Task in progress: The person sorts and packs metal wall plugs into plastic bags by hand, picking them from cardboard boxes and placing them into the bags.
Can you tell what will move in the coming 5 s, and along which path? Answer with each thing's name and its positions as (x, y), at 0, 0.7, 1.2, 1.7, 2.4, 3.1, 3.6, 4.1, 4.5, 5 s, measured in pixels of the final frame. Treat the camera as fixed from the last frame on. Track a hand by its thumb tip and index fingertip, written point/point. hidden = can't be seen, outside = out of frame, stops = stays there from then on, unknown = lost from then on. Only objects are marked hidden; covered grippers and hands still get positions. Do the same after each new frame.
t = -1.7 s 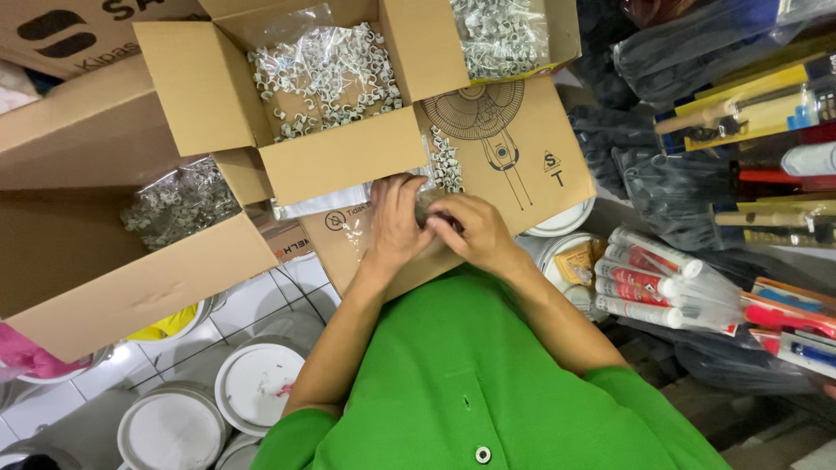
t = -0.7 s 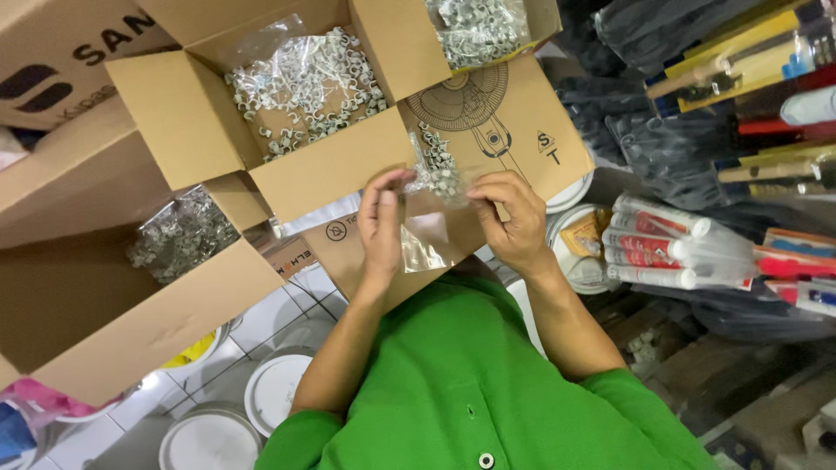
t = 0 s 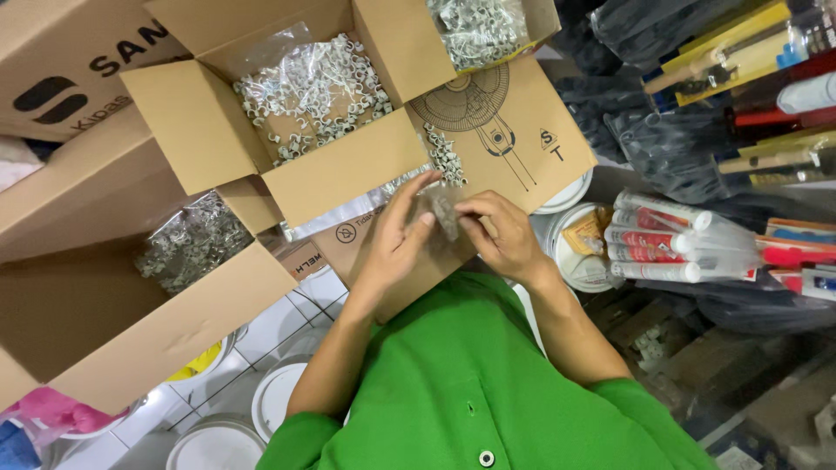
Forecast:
small clear plastic bag of clips: (443, 213) (489, 184) (506, 137) (517, 114) (531, 54) (537, 97) (539, 96) (532, 57) outside outside
left hand: (430, 216)/(429, 174) (466, 179)/(467, 172) (482, 145)/(479, 146) (498, 133)/(467, 116) (510, 92)/(512, 59) (511, 96)/(508, 99) (510, 93)/(508, 96) (532, 69)/(505, 42) (546, 5)/outside outside
right hand: (463, 220)/(463, 206) (524, 168)/(536, 140) (528, 139)/(544, 112) (538, 116)/(550, 101) (550, 78)/(548, 41) (557, 71)/(553, 70) (560, 60)/(550, 56) (549, 52)/(558, 32) outside outside

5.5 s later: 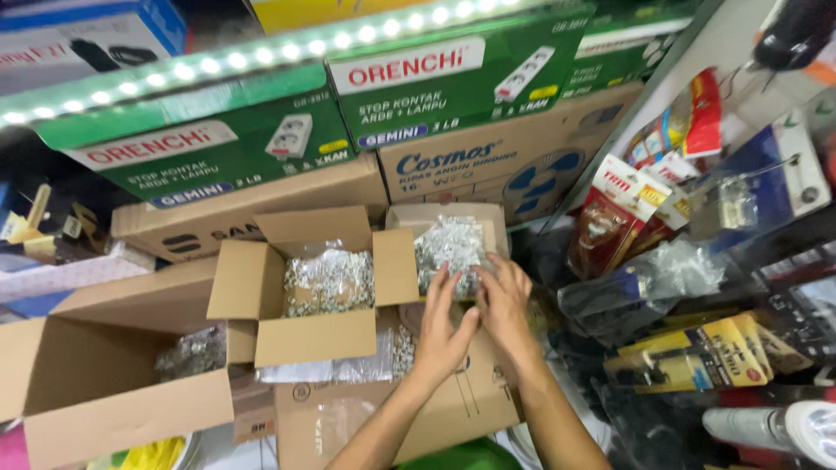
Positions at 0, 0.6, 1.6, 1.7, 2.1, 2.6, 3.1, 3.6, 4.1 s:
small clear plastic bag: (344, 424) (344, 429) (348, 430) (350, 429) (357, 423) (343, 437) (338, 443) (338, 441) (342, 438)
left hand: (472, 316)/(458, 278) (378, 434)/(370, 404) (337, 422)/(339, 395) (338, 423)/(340, 396) (351, 441)/(355, 424) (338, 428)/(334, 431) (341, 432)/(337, 429) stops
right hand: (481, 290)/(475, 267) (437, 418)/(432, 409) (373, 447)/(380, 410) (363, 448)/(372, 410) (381, 442)/(381, 423) (380, 437)/(389, 409) (369, 448)/(374, 420) (372, 442)/(375, 421) (364, 462)/(363, 428)

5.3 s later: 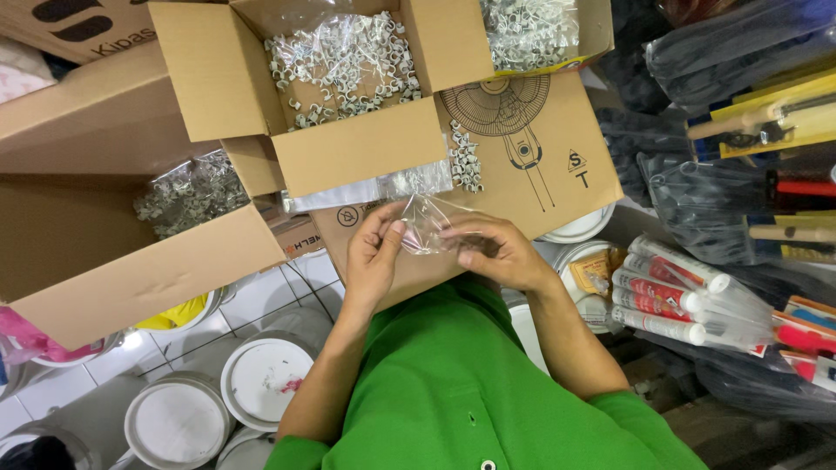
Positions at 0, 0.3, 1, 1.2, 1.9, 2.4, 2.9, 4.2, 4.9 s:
small pile of white cable clips: (464, 158) (464, 158) (464, 158) (464, 158) (464, 158) (464, 158) (464, 158) (460, 156) (473, 194)
left hand: (400, 225)/(405, 204) (403, 226)/(406, 202) (443, 243)/(436, 209) (441, 231)/(427, 202) (442, 236)/(414, 200) (449, 239)/(419, 202) (448, 238)/(418, 205) (450, 237)/(427, 203) (451, 237)/(428, 201)
right hand: (462, 260)/(446, 237) (463, 271)/(441, 230) (439, 279)/(429, 239) (459, 238)/(454, 209) (481, 188)/(483, 174) (482, 191)/(486, 177) (462, 226)/(463, 212) (461, 153)/(449, 127) (500, 210)/(494, 188)

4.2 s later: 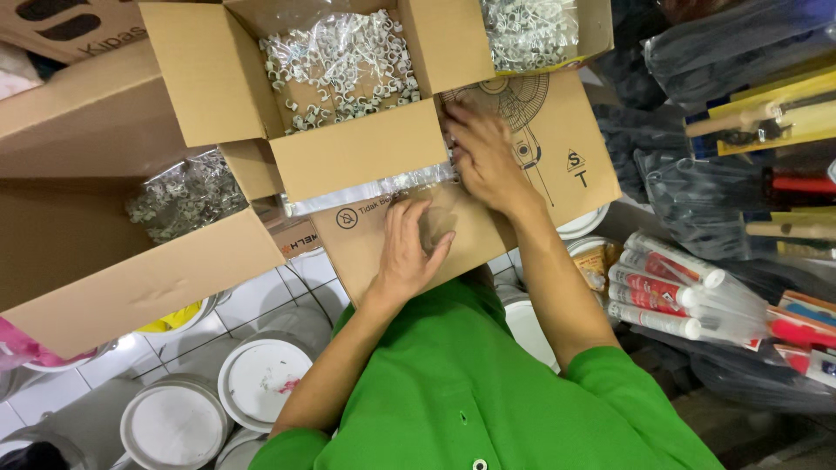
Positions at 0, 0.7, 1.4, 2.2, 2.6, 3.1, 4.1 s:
small pile of white cable clips: (460, 154) (473, 194) stops
right hand: (461, 151)/(449, 124) (500, 209)/(494, 186) (494, 204)/(498, 190) (503, 198)/(505, 190) (477, 219)/(477, 208) (507, 191)/(498, 178) (507, 189)/(512, 181)

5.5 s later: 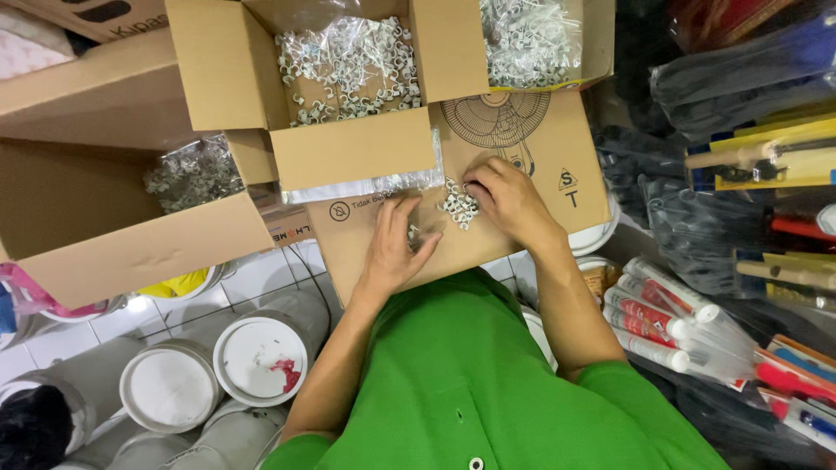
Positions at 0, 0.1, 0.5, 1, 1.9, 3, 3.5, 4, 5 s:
right hand: (468, 190)/(468, 179) (476, 192)/(476, 181) (504, 192)/(496, 174) (486, 200)/(489, 183) (522, 194)/(519, 172) (475, 204)/(475, 194) (481, 226)/(476, 211) (472, 220)/(471, 209) (466, 246)/(468, 222)

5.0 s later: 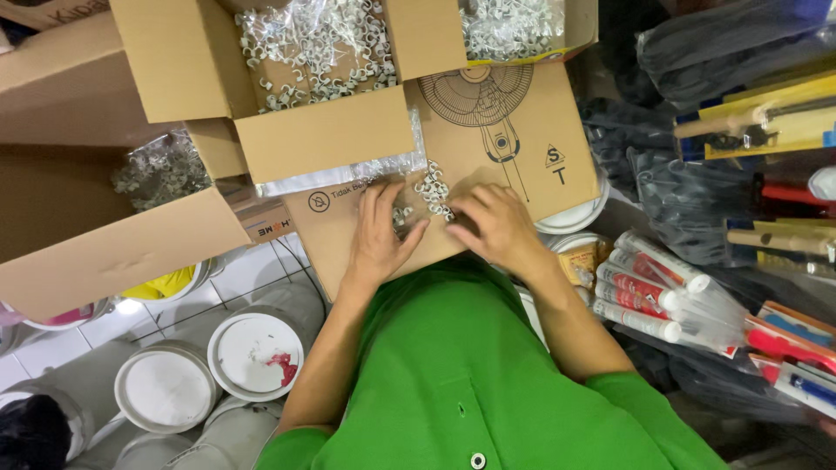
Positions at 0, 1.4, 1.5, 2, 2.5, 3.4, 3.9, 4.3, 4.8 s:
right hand: (453, 230)/(453, 205) (464, 198)/(460, 185) (453, 217)/(449, 203) (438, 218)/(438, 203) (441, 210)/(442, 195) (446, 197)/(447, 181) (467, 190)/(462, 175) (435, 206)/(433, 193) (425, 226)/(427, 216)

